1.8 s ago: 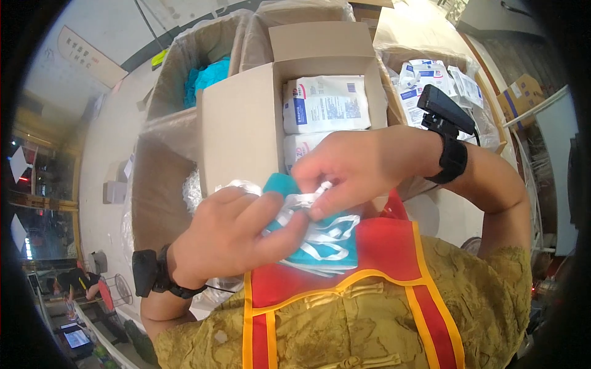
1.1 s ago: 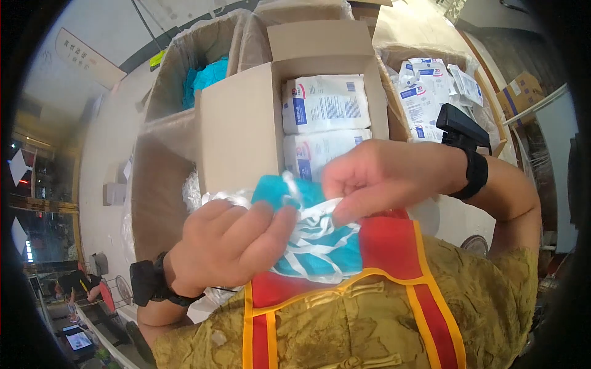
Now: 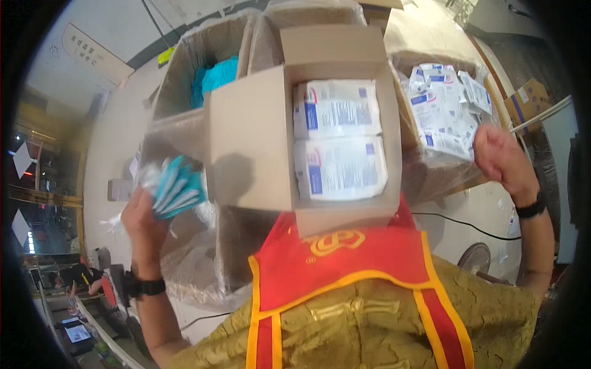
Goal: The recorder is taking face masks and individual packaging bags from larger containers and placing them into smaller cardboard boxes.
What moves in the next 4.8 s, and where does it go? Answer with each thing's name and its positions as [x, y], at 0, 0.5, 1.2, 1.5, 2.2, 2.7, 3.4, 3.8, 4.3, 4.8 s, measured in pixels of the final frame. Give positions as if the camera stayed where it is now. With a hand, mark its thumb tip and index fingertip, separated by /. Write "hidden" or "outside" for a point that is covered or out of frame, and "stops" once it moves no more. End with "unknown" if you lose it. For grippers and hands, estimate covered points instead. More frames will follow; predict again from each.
stack of teal face masks: [177, 188] [300, 219] [245, 194] [302, 212] [312, 215] [319, 220] [304, 216] [270, 210] [148, 161] [155, 170]
left hand: [170, 202]/[160, 190] [265, 223]/[294, 214] [218, 203]/[222, 187] [269, 221]/[293, 219] [281, 228]/[302, 223] [285, 224]/[307, 227] [274, 224]/[289, 215] [240, 222]/[252, 203] [141, 175]/[134, 156] [183, 166]/[193, 132]
right hand: [473, 157]/[475, 164] [317, 194]/[317, 183] [479, 128]/[475, 149] [357, 156]/[359, 173] [338, 192]/[340, 192] [327, 212]/[326, 198] [355, 196]/[361, 186] [427, 223]/[431, 217] [457, 167]/[451, 170] [301, 125]/[289, 152]

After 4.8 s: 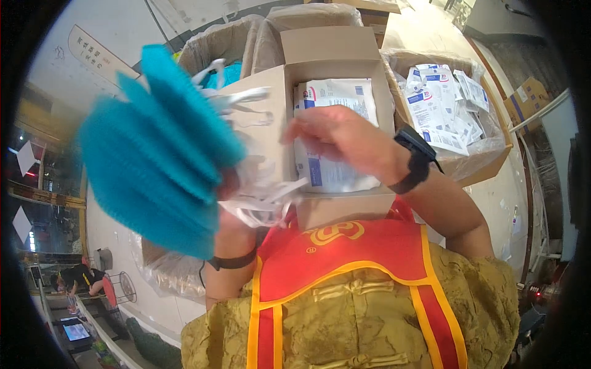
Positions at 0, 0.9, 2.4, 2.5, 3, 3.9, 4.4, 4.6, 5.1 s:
stack of teal face masks: [162, 152] [153, 131] [216, 230] [214, 217] [283, 205] [150, 144] [167, 132] [175, 105] [152, 134]
left hand: [188, 149]/[198, 120] [235, 153]/[257, 117] [204, 242]/[201, 224] [197, 225]/[197, 206] [245, 204]/[257, 178] [145, 151]/[147, 133] [175, 144]/[183, 123] [174, 122]/[185, 101] [172, 150]/[175, 140]
right hand: [296, 115]/[286, 141] [297, 210]/[300, 228] [443, 244]/[460, 250] [438, 235]/[452, 244] [337, 188]/[331, 203] [412, 152]/[410, 175] [270, 133]/[266, 168] [258, 156]/[257, 202] [273, 224]/[274, 233]

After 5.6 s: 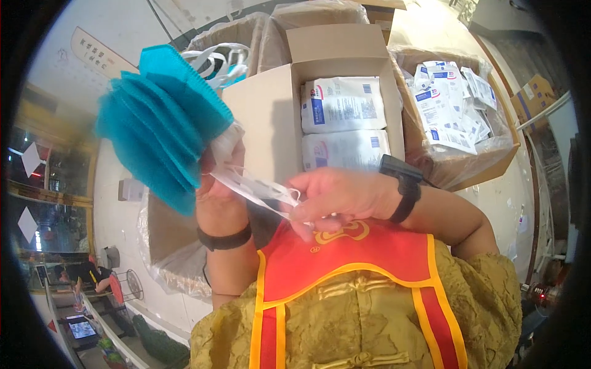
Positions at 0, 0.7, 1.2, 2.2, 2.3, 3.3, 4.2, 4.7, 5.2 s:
stack of teal face masks: [162, 125] [283, 221] [275, 200] [311, 201] [310, 200] [362, 117] [322, 157] [320, 241] [282, 134]
bundle of white elastic straps: hidden hidden hidden hidden hidden hidden hidden [399, 315] [371, 127]
left hand: [171, 136]/[181, 120] [255, 212]/[263, 172] [243, 206]/[248, 189] [293, 184]/[293, 172] [292, 185]/[292, 171] [284, 149]/[283, 103] [293, 173]/[298, 148] [289, 282]/[288, 273] [266, 172]/[270, 169]
right hand: [291, 213]/[289, 222] [337, 173]/[340, 188] [414, 219]/[419, 234] [457, 189]/[452, 190] [456, 180]/[451, 179] [361, 101]/[341, 77] [355, 199]/[353, 189] [414, 320]/[410, 321] [364, 148]/[347, 145]

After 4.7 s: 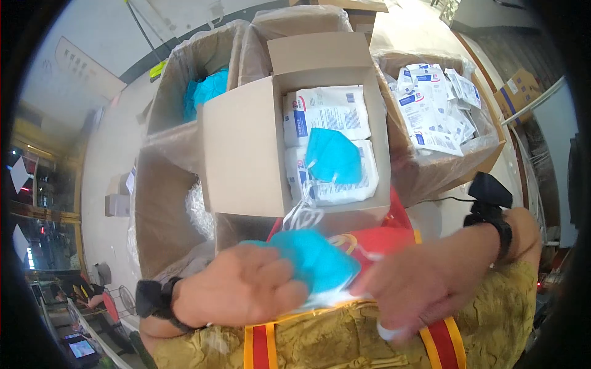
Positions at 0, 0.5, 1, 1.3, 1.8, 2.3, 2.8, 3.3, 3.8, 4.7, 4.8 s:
stack of teal face masks: [309, 263] [264, 156] [300, 173] [324, 245] [259, 162] [318, 156] [294, 166] [317, 260] [250, 145] [323, 259] [324, 273]
bundle of white elastic straps: [392, 329] [356, 144] [338, 188] [356, 306] [358, 153] [359, 125] [338, 234] [375, 316] [355, 137] [380, 288] [395, 305]
left hand: [282, 302]/[280, 295] [250, 196]/[254, 193] [278, 202]/[277, 186] [298, 274]/[305, 264] [253, 182]/[236, 151] [263, 166]/[260, 137] [259, 179]/[267, 167] [288, 283]/[298, 271] [229, 171]/[231, 173] [293, 291]/[317, 271] [289, 305]/[312, 287]
right hand: [407, 334]/[403, 333] [349, 167]/[331, 162] [340, 239]/[334, 229] [369, 323]/[366, 315] [350, 175]/[343, 156] [339, 141]/[313, 126] [336, 256]/[337, 253] [376, 346]/[382, 332] [354, 140]/[328, 135] [384, 320]/[392, 296] [409, 336]/[399, 324]

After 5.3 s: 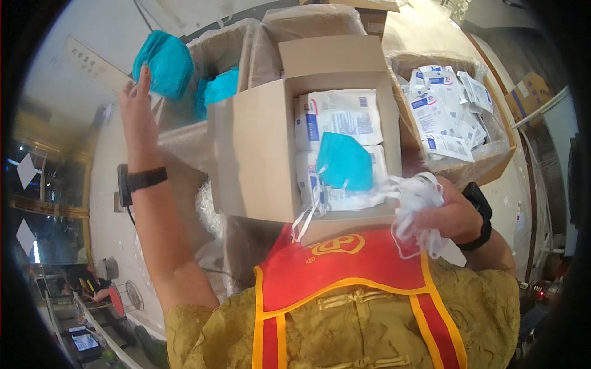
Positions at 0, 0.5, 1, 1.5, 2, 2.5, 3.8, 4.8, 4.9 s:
single teal face mask: [344, 162] [356, 162] [344, 123] [343, 107] [312, 199] [284, 272] hidden hidden hidden
bundle of white elastic straps: [417, 205] [419, 179] [400, 165] [335, 236] [349, 237] [461, 255] [257, 214] hidden hidden
white printed mask packet: [344, 196] [344, 196] [344, 196] [344, 196] [344, 196] [344, 196] [344, 196] [334, 189] [337, 187]
left hand: [151, 72]/[147, 76] [336, 182]/[350, 166] [332, 143]/[314, 142] [349, 141]/[314, 148] [335, 238]/[344, 219] [278, 294]/[284, 291] [250, 214]/[252, 186] [319, 191]/[316, 177] [320, 186]/[321, 178]
right hand: [412, 226]/[400, 218] [410, 184]/[403, 189] [392, 175]/[382, 174] [302, 221]/[290, 205] [349, 276]/[342, 268] [473, 277]/[439, 260] [294, 251]/[273, 233] [344, 193]/[341, 181] [346, 189]/[343, 176]

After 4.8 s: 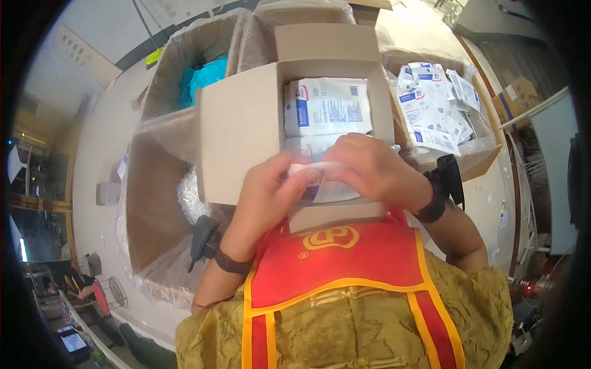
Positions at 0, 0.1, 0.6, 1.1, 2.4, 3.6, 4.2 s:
white printed mask packet: [323, 175] [329, 173] [322, 172] [325, 152] [294, 215] [375, 187] hidden
folded teal face mask: hidden hidden hidden hidden [315, 208] [309, 172] [306, 126]
left hand: [309, 175]/[307, 161] [311, 169]/[311, 161] [315, 158]/[314, 161] [282, 139]/[284, 146] [261, 137]/[258, 136] [276, 195]/[255, 160] [280, 141]/[259, 118]
right hand: [336, 176]/[332, 164] [338, 172]/[334, 159] [338, 166]/[338, 156] [323, 197]/[322, 193] [352, 241]/[351, 235] [422, 192]/[421, 182] [414, 112]/[411, 98]

